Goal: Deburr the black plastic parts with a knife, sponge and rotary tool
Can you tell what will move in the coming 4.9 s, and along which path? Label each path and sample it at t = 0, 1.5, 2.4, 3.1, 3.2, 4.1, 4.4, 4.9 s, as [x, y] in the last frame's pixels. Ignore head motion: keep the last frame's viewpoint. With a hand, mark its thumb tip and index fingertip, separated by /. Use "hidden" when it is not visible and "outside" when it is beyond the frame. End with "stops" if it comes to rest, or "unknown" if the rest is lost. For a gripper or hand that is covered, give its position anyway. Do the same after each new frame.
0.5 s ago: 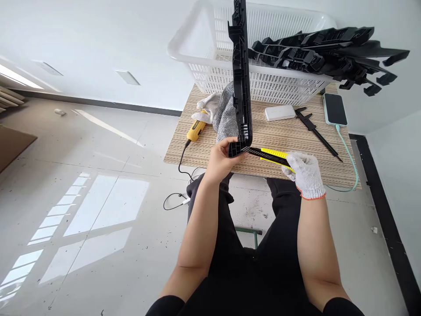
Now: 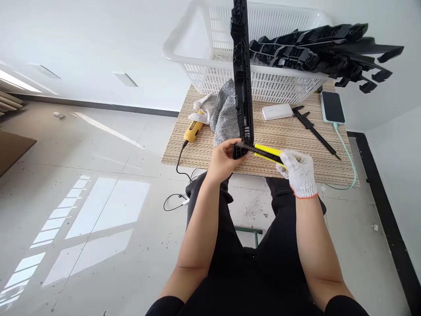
long black plastic part: [242, 75] [243, 75] [243, 76] [236, 91] [233, 92] [231, 115] [233, 115] [234, 116]
yellow and black utility knife: [265, 153] [264, 156] [261, 157] [275, 143] [275, 143] [273, 145] [272, 146] [263, 161]
left hand: [252, 157]/[244, 143] [251, 156]/[244, 143] [252, 157]/[244, 143] [245, 146]/[237, 138] [245, 144]/[239, 143] [241, 141]/[234, 145] [242, 140]/[235, 148] [225, 134]/[236, 143]
right hand: [277, 153]/[277, 158] [280, 150]/[282, 156] [274, 152]/[275, 158] [289, 146]/[291, 154] [289, 146]/[290, 154] [287, 146]/[288, 156] [286, 147]/[288, 156] [274, 159]/[273, 160]

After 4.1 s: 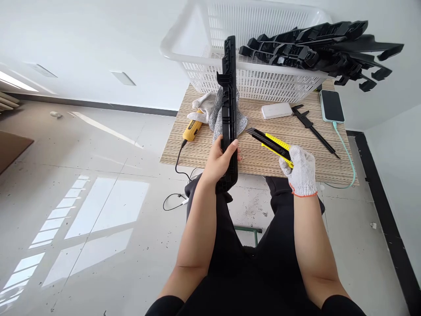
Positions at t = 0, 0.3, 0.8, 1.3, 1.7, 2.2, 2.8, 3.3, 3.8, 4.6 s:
long black plastic part: [230, 114] [232, 114] [233, 115] [236, 114] stops
yellow and black utility knife: [272, 144] [271, 145] [262, 160] [261, 158] [265, 150] [261, 155] [261, 153] [267, 147] [265, 150] [262, 153]
left hand: [240, 140]/[233, 144] [241, 139]/[234, 147] [223, 133]/[235, 143] unknown
right hand: [287, 145]/[287, 155] [285, 146]/[287, 155] [273, 158]/[272, 159] [270, 155]/[269, 154] [271, 154]/[270, 154] [269, 154]/[268, 153] [270, 156]/[269, 153] [273, 154]/[270, 151] [273, 153]/[270, 151] [271, 156]/[269, 152]

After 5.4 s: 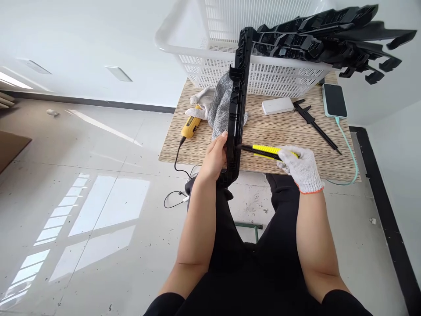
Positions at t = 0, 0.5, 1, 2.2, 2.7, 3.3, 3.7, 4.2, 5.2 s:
long black plastic part: [237, 108] [238, 118] [228, 122] [230, 128] [227, 124] [222, 124] [221, 125] [224, 125] [229, 127]
yellow and black utility knife: [264, 152] [265, 146] [266, 148] [265, 155] [268, 145] [265, 149] [264, 151] [261, 162] [258, 159]
left hand: [226, 130]/[236, 137] [228, 130]/[234, 136] [220, 131]/[228, 134] [220, 133]/[229, 139] [221, 135]/[228, 135] [227, 138]/[220, 126] [234, 147]/[218, 124] [219, 137]/[218, 124] [227, 139]/[232, 131]
right hand: [274, 150]/[272, 152] [277, 146]/[272, 148] [279, 148]/[273, 150] [277, 153]/[272, 154] [280, 148]/[273, 148] [278, 150]/[272, 148] [277, 151]/[271, 150] [273, 159]/[268, 156] [269, 157]/[266, 156]

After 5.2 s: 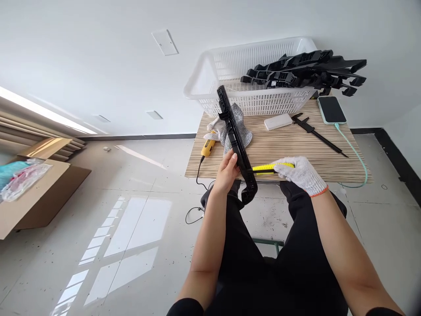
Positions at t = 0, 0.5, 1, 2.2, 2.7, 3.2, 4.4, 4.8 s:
long black plastic part: [237, 145] [242, 144] [243, 144] [240, 166] [240, 165] [241, 162] stops
yellow and black utility knife: [264, 169] [266, 165] [269, 163] [274, 162] [265, 177] [264, 172] [266, 168] [268, 168]
left hand: [237, 154]/[240, 147] [238, 155]/[243, 147] [237, 155]/[243, 150] [241, 158]/[241, 156] stops
right hand: [274, 165]/[272, 165] [278, 162]/[275, 163] [278, 165]/[275, 165] [283, 161]/[282, 162] [274, 174]/[271, 172] [275, 169]/[272, 166] [277, 163]/[275, 162] [277, 165]/[275, 164]

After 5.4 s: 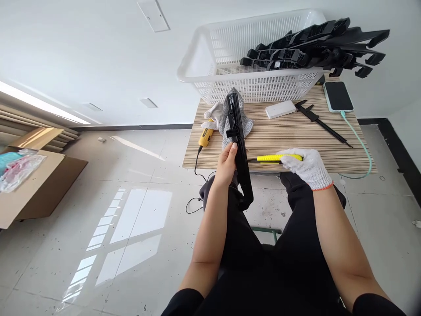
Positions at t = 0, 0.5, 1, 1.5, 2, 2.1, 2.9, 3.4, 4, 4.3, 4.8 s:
long black plastic part: [241, 151] [241, 151] [241, 151] [242, 152] [241, 154] [239, 158] [241, 162] [252, 159] [259, 170] stops
yellow and black utility knife: [269, 159] [271, 158] [271, 158] [272, 156] [278, 144] [281, 146] [282, 148] [283, 148] [298, 143] [294, 146] [288, 152]
left hand: [236, 143]/[243, 149] [236, 142]/[243, 145] [236, 143]/[243, 144] [236, 143]/[243, 145] [234, 141]/[239, 142] [230, 142]/[235, 142] [228, 142]/[226, 136] [247, 141]/[246, 140] [265, 148]/[258, 144] [266, 151]/[257, 140] [254, 142]/[255, 147]
right hand: [279, 159]/[277, 157] [280, 159]/[277, 156] [278, 161]/[276, 158] [280, 158]/[278, 156] [288, 145]/[287, 147] [292, 143]/[291, 147] [293, 146]/[297, 154] [298, 142]/[299, 152] [313, 135]/[314, 146] [307, 141]/[310, 150] [298, 145]/[298, 153]

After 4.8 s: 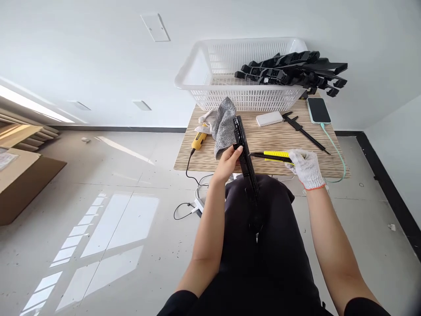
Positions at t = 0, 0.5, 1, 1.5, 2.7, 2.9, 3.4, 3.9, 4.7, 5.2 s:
long black plastic part: [249, 174] [249, 173] [248, 175] [249, 176] [249, 174] [249, 182] [252, 183] [255, 184] [254, 189] [256, 197]
yellow and black utility knife: [275, 156] [270, 160] [267, 163] [268, 159] [267, 156] [269, 154] [274, 150] [276, 145] [277, 147] [277, 149]
left hand: [243, 146]/[245, 151] [243, 146]/[245, 151] [244, 147]/[245, 151] [243, 147]/[245, 150] [242, 144]/[242, 147] [240, 142]/[238, 141] [244, 124]/[248, 138] [250, 134]/[249, 138] [251, 138]/[249, 143] [253, 138]/[251, 142]

